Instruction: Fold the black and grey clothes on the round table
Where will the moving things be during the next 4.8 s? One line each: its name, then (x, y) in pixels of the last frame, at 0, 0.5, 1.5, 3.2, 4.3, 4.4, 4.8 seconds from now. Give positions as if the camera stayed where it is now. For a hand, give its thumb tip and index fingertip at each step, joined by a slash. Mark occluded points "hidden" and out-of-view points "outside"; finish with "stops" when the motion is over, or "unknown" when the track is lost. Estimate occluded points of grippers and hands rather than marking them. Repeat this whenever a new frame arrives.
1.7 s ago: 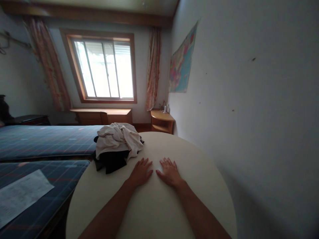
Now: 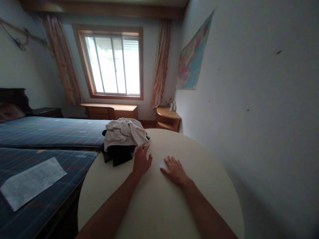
white shirt: (126, 133) (126, 135) (141, 159) (140, 163) (165, 167) (165, 170) (178, 168)
crumpled light grey garment: hidden hidden (123, 128) (130, 126) (126, 127) stops
left hand: (149, 155)/(150, 146) (137, 133)/(135, 127) (150, 151)/(151, 142) (128, 124)/(126, 123) unknown

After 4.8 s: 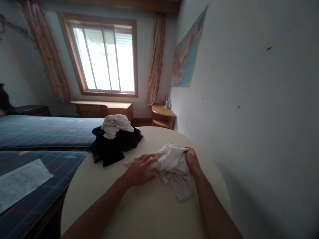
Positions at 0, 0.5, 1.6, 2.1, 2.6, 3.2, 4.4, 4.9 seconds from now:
white shirt: (171, 166) (168, 165) (168, 170) (167, 170) (169, 166) (157, 183) (156, 181) (155, 176)
left hand: (153, 174)/(157, 160) (138, 149)/(139, 149) (140, 155)/(138, 147) (139, 166)/(139, 159) (132, 154)/(135, 150) (137, 157)/(135, 152) (133, 160)/(134, 152) (129, 152)/(130, 146)
right hand: (186, 149)/(184, 148) (192, 149)/(190, 151) (185, 150)/(185, 149) (173, 156)/(174, 155) unknown

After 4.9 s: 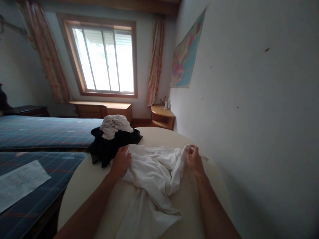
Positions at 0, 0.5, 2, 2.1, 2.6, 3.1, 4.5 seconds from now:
white shirt: (155, 177) (157, 179) (153, 166) (154, 166) (150, 163) (149, 161) (155, 160)
left hand: (128, 153)/(129, 146) (142, 187)/(146, 172) (132, 153)/(130, 148) (137, 156)/(133, 147) (134, 150)/(131, 143) (132, 150)/(129, 144) (129, 157)/(127, 141)
right hand: (187, 150)/(189, 146) (172, 167)/(177, 166) (183, 156)/(192, 143) (182, 158)/(190, 146) (182, 164)/(179, 159) (176, 159)/(175, 159) (190, 151)/(193, 146)

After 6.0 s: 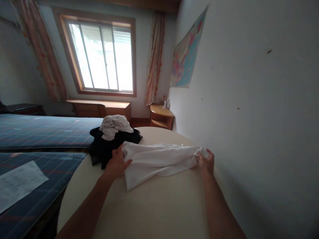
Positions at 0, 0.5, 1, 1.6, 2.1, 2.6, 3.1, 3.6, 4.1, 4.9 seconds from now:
left hand: (130, 160)/(123, 147) (149, 178)/(150, 176) (143, 165)/(143, 166) (149, 177)/(151, 173) (149, 174)/(150, 174) (157, 178)/(153, 174) (148, 170)/(150, 169) (136, 158)/(141, 154) (128, 149)/(129, 145) (132, 160)/(136, 160)
right hand: (198, 151)/(206, 149) (198, 160)/(198, 154) (163, 175)/(162, 172) (164, 174)/(162, 173) (168, 167)/(167, 168) (167, 168)/(166, 168) (165, 177)/(164, 170) (172, 169)/(172, 170) (178, 163)/(174, 161) (173, 171)/(170, 171)

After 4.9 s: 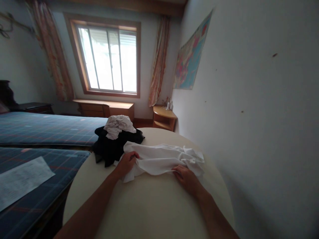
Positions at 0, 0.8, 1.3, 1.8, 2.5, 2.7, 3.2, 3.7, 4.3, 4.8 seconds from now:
white shirt: (159, 159) (161, 186) (160, 187) (161, 186) (161, 184) (160, 185) (161, 185) (158, 186) (162, 180) (160, 184)
left hand: (134, 160)/(138, 160) (132, 217)/(140, 220) (148, 195)/(153, 175) (153, 195)/(156, 181) (154, 203)/(155, 185) (152, 179)/(154, 165) (151, 204)/(155, 182) (147, 163)/(144, 156) (152, 157)/(149, 150) (147, 162)/(145, 154)
right hand: (174, 172)/(171, 172) (191, 238)/(190, 235) (174, 206)/(169, 178) (172, 201)/(167, 184) (174, 226)/(166, 188) (170, 191)/(168, 174) (172, 203)/(174, 178) (169, 163)/(172, 156) (169, 154)/(174, 149) (167, 158)/(172, 151)

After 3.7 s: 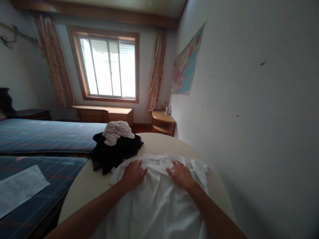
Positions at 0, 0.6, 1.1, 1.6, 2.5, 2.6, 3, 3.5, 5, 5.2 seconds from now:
white shirt: (158, 194) (162, 187) (159, 192) (156, 195) (158, 191) (159, 191) (159, 191) (158, 191) (157, 188) (160, 190)
left hand: (146, 169)/(143, 162) (151, 163)/(147, 155) (146, 168)/(144, 160) (144, 167)/(141, 161) (143, 165)/(140, 158) (143, 164)/(140, 158) (143, 165)/(141, 157) (143, 166)/(140, 159) (144, 164)/(139, 157) (143, 164)/(139, 157)
right hand: (168, 169)/(171, 161) (168, 159)/(173, 154) (166, 163)/(171, 156) (155, 166)/(161, 157) (179, 161)/(184, 157) (185, 162)/(192, 159) (181, 161)/(184, 157) (171, 162)/(172, 156) (166, 155)/(169, 151) (180, 158)/(183, 154)

